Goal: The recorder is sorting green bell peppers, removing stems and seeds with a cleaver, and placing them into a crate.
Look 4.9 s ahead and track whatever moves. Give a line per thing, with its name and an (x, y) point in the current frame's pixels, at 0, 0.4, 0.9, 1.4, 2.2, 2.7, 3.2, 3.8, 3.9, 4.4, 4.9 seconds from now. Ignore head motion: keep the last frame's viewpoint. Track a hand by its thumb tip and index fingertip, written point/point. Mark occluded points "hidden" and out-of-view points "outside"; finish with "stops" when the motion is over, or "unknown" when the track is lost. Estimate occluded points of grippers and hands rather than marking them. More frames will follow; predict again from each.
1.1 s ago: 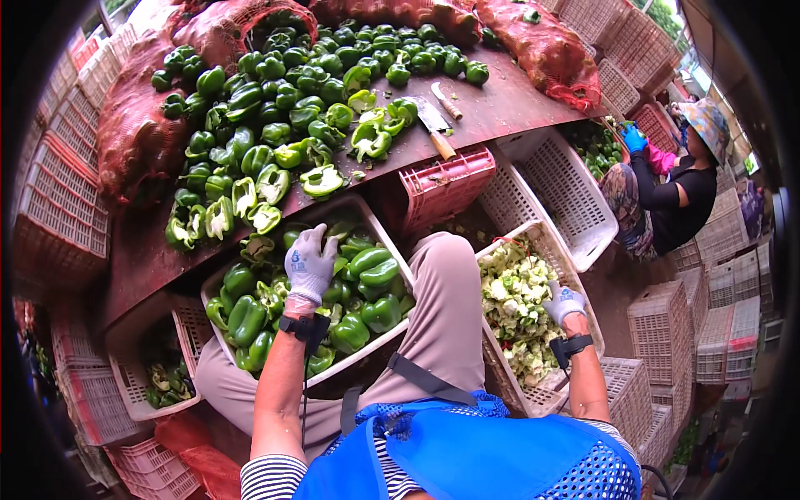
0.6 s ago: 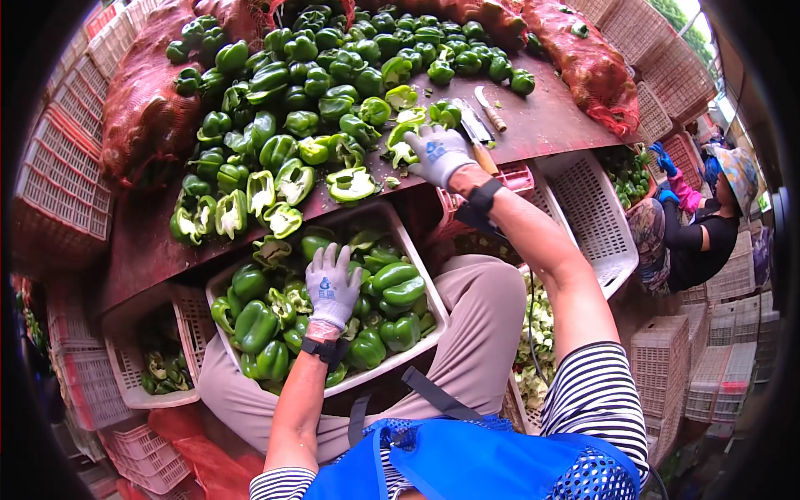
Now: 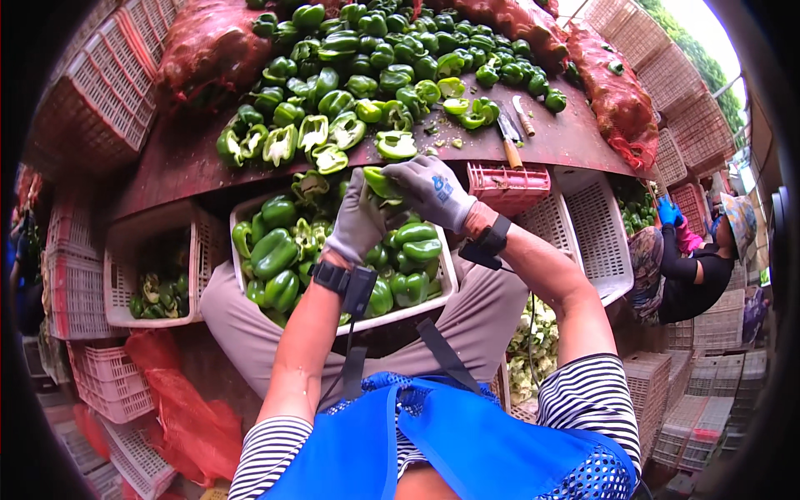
green bell pepper half: (382, 184) (350, 219) (311, 200) hidden hidden hidden hidden hidden hidden hidden hidden
green bell pepper half: (411, 102) (411, 102) (411, 102) (411, 102) (410, 89) (359, 200) (335, 188) (374, 213) (392, 230) (375, 222) (375, 222)
pepper stem and seed core: hidden hidden hidden hidden hidden hidden hidden (580, 268) (569, 294) hidden hidden
left hand: (352, 170)/(387, 170) (337, 201)/(344, 197) (317, 206)/(298, 167) (357, 248)/(352, 207) (357, 243)/(350, 204) (339, 202)/(353, 192) (335, 205)/(331, 189) (371, 237)/(373, 195) (384, 266)/(402, 230) (411, 254)/(414, 226) (411, 249)/(414, 222)
right hand: (396, 189)/(383, 169) (356, 214)/(355, 207) (544, 195)/(538, 186) (549, 289)/(551, 274) (421, 87)/(422, 86) (380, 228)/(369, 216) (339, 196)/(343, 193) (584, 264)/(584, 259) (574, 289)/(574, 290) (549, 318)/(552, 315) (505, 131)/(510, 113)

